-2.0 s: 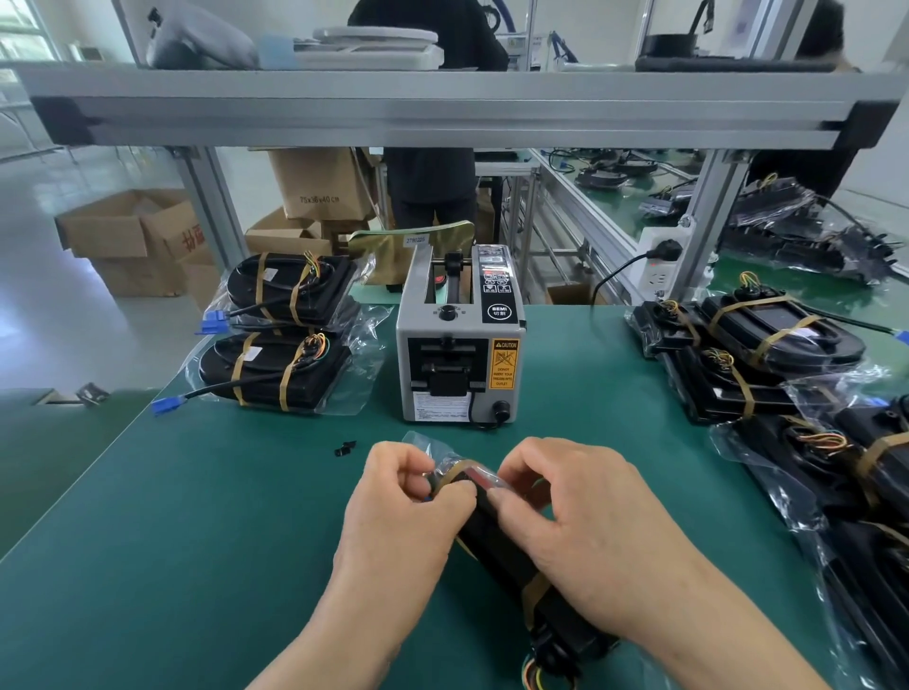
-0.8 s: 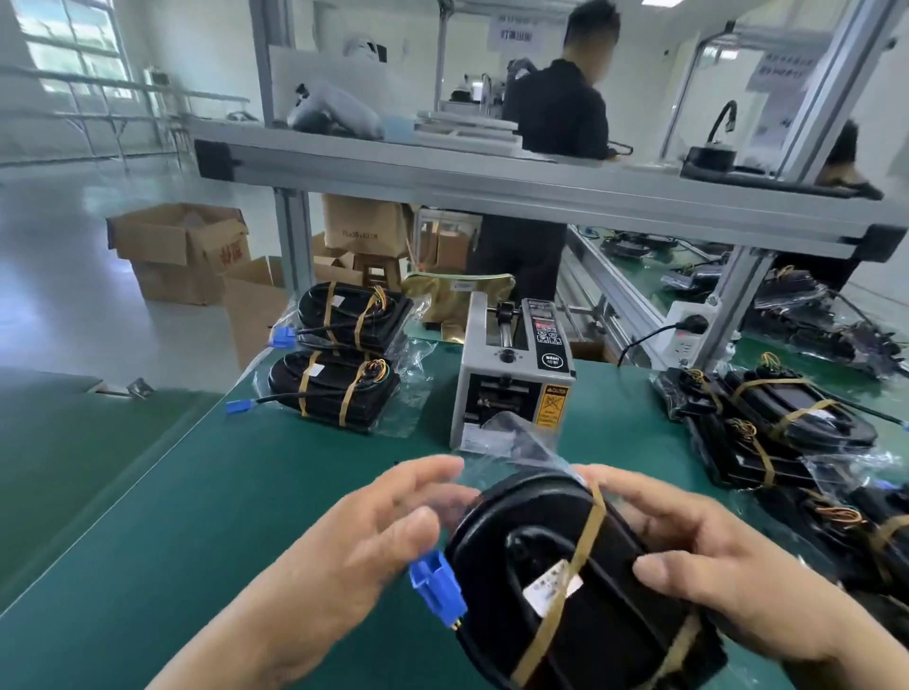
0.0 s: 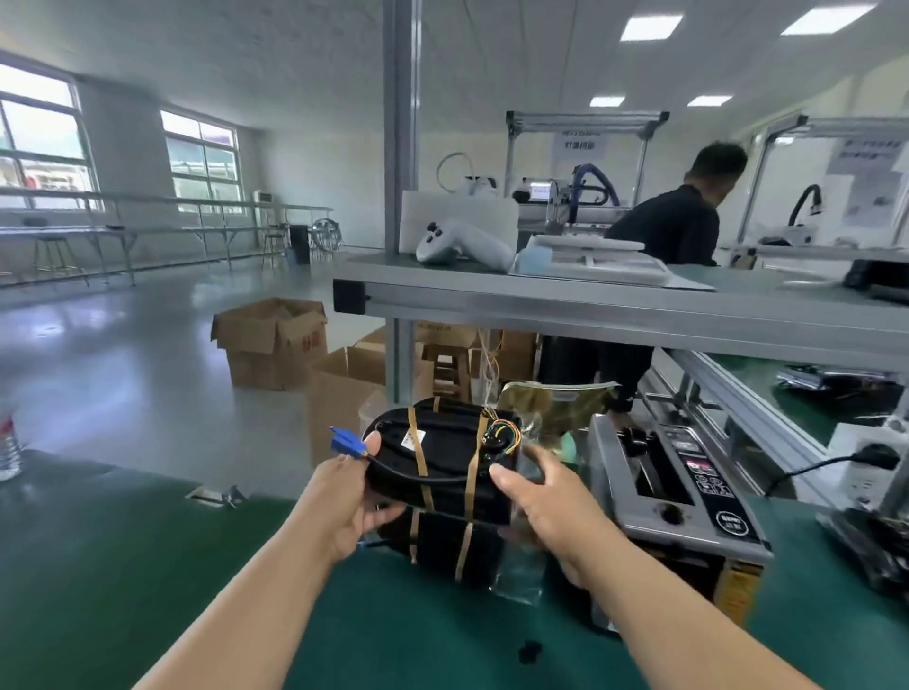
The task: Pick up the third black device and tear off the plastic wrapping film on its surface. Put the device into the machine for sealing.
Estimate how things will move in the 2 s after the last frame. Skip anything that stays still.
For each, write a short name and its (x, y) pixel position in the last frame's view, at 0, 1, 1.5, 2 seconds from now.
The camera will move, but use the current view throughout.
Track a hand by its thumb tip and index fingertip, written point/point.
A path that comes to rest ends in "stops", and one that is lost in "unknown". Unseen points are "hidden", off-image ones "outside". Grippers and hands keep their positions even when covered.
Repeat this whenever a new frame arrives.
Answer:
black oval device with tan bands and blue connector: (440, 455) (439, 487) (488, 498) (488, 498)
left hand: (380, 440)/(399, 457) (385, 460)/(380, 478) unknown
right hand: (490, 462)/(516, 438) (473, 495)/(491, 482) (534, 555)/(542, 555) outside

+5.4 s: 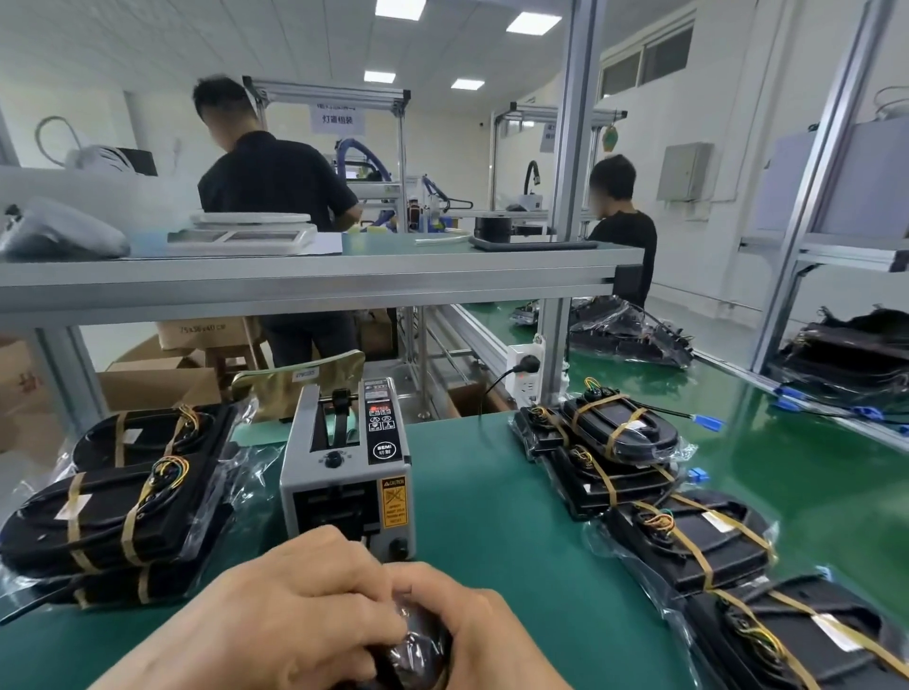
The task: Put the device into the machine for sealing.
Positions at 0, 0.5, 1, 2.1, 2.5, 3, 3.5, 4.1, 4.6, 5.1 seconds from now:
black oval device with tan bands and blue connector: hidden hidden (383, 660) (439, 665) (436, 667) outside outside outside stops

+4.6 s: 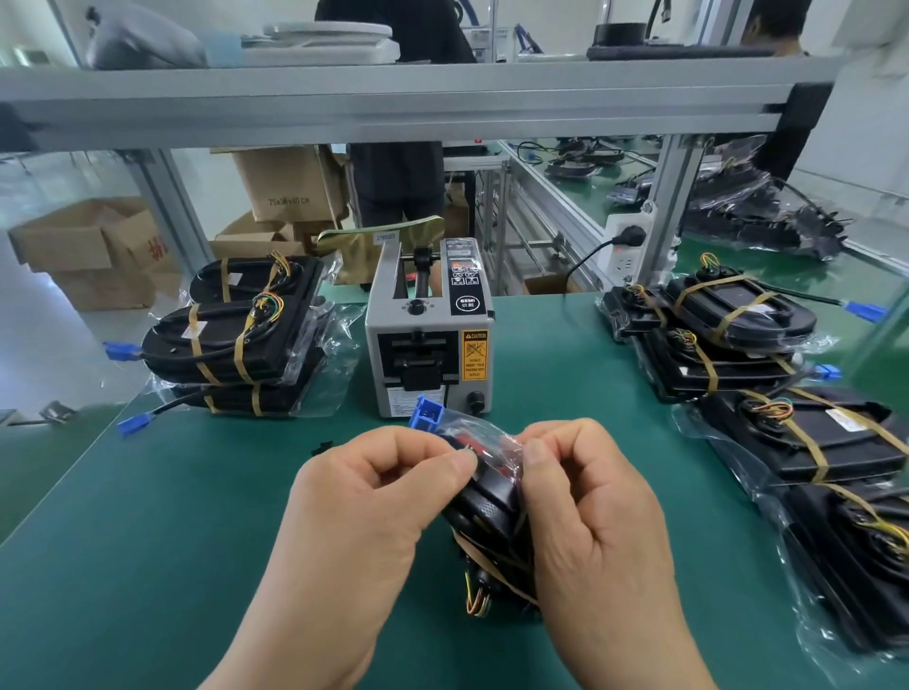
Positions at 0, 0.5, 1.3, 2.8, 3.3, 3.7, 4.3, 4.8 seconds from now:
black oval device with tan bands and blue connector: (491, 505) (493, 506) (494, 508) (500, 513) (463, 501) (474, 520) (484, 510) (500, 498)
left hand: (474, 459)/(474, 469) (477, 456)/(470, 468) (477, 461)/(466, 467) (414, 444)/(412, 422) (483, 544)/(469, 446) (479, 574)/(471, 479) (492, 512)/(478, 425) (417, 359)/(419, 366)
right hand: (529, 445)/(516, 478) (528, 446)/(520, 472) (526, 446)/(516, 474) (463, 512)/(472, 424) (568, 543)/(562, 446) (545, 500)/(548, 510) (529, 572)/(521, 496) (539, 594)/(551, 506)

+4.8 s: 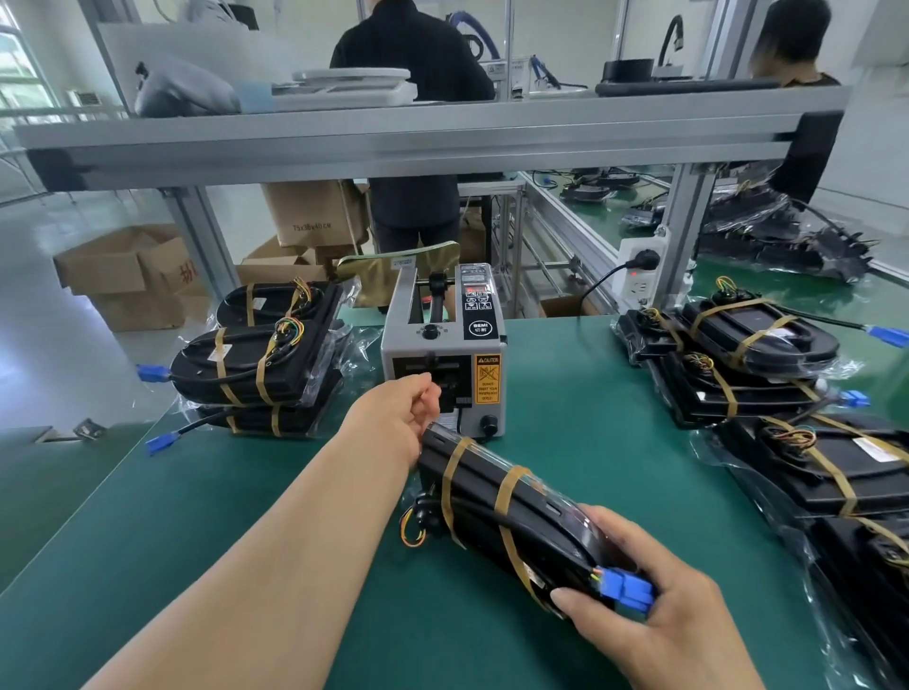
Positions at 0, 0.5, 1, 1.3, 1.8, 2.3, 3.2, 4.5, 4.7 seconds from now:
left hand: (431, 383)/(433, 389) (426, 378)/(427, 379) (542, 517)/(546, 518) (533, 513)/(538, 532) (527, 520)/(526, 540) (528, 521)/(523, 535) (522, 500)/(492, 506) (457, 437)/(469, 443) (414, 389)/(418, 396)
right hand: (552, 625)/(562, 534) (552, 617)/(571, 533) (536, 622)/(552, 535) (527, 634)/(549, 539) (526, 636)/(552, 539) (526, 638)/(552, 539) (528, 643)/(549, 542) (527, 492)/(505, 472) (524, 498)/(513, 466)

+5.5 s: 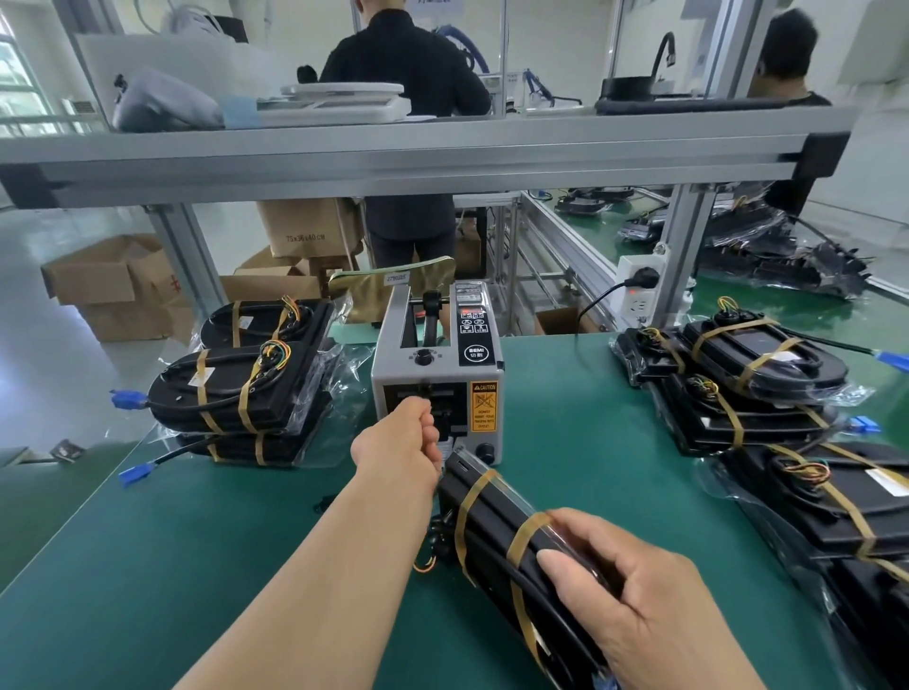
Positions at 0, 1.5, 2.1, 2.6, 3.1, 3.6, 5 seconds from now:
black oval device with tan bands and blue connector: (518, 566) (516, 576) (513, 576) (516, 579) (518, 573) (535, 589) (593, 542)
left hand: (430, 407)/(424, 412) (449, 466)/(443, 488) (449, 463)/(430, 455) (469, 458)/(447, 471) (440, 476)/(446, 480) (439, 462)/(444, 470) (423, 408)/(431, 420)
right hand: (541, 566)/(527, 524) (532, 574)/(524, 537) (532, 575)/(519, 539) (533, 574)/(522, 536) (534, 568)/(518, 534) (414, 564)/(467, 495) (540, 590)/(624, 480)

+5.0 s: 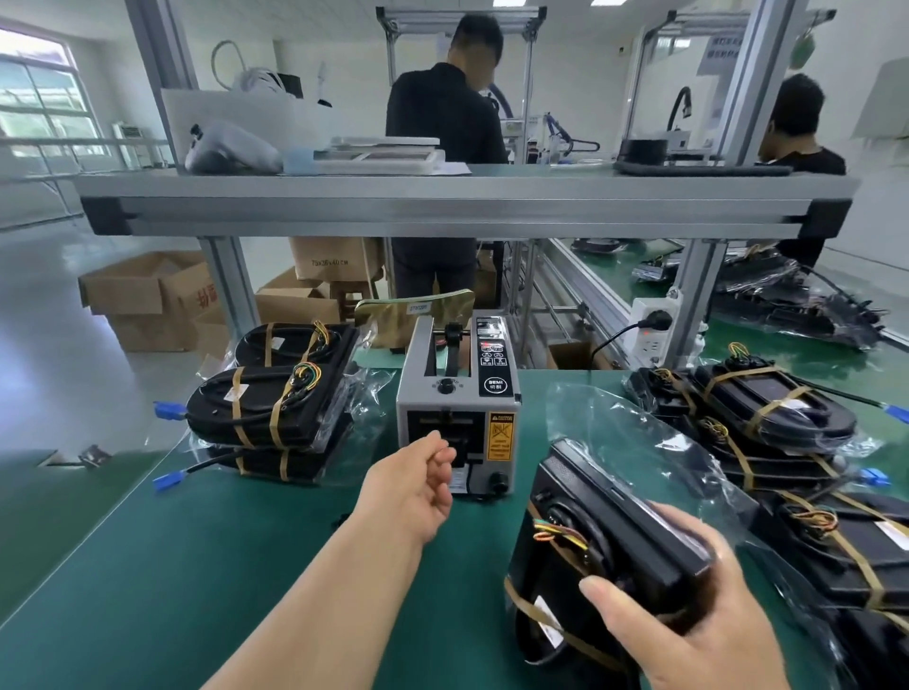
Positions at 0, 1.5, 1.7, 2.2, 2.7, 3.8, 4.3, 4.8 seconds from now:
black oval device with tan bands and blue connector: (604, 569) (579, 603) (576, 605) (572, 608) (568, 608) (572, 608) (566, 606) (583, 611)
left hand: (443, 435)/(450, 446) (566, 498)/(558, 516) (562, 505)/(555, 525) (555, 506)/(548, 526) (553, 507)/(539, 524) (572, 542)/(527, 504) (552, 532)/(517, 510) (545, 518)/(504, 508)
right hand: (553, 611)/(634, 512) (538, 657)/(576, 540) (534, 654)/(571, 539) (533, 659)/(568, 540) (527, 660)/(563, 539) (529, 660)/(564, 542) (522, 658)/(560, 539) outside/(593, 563)

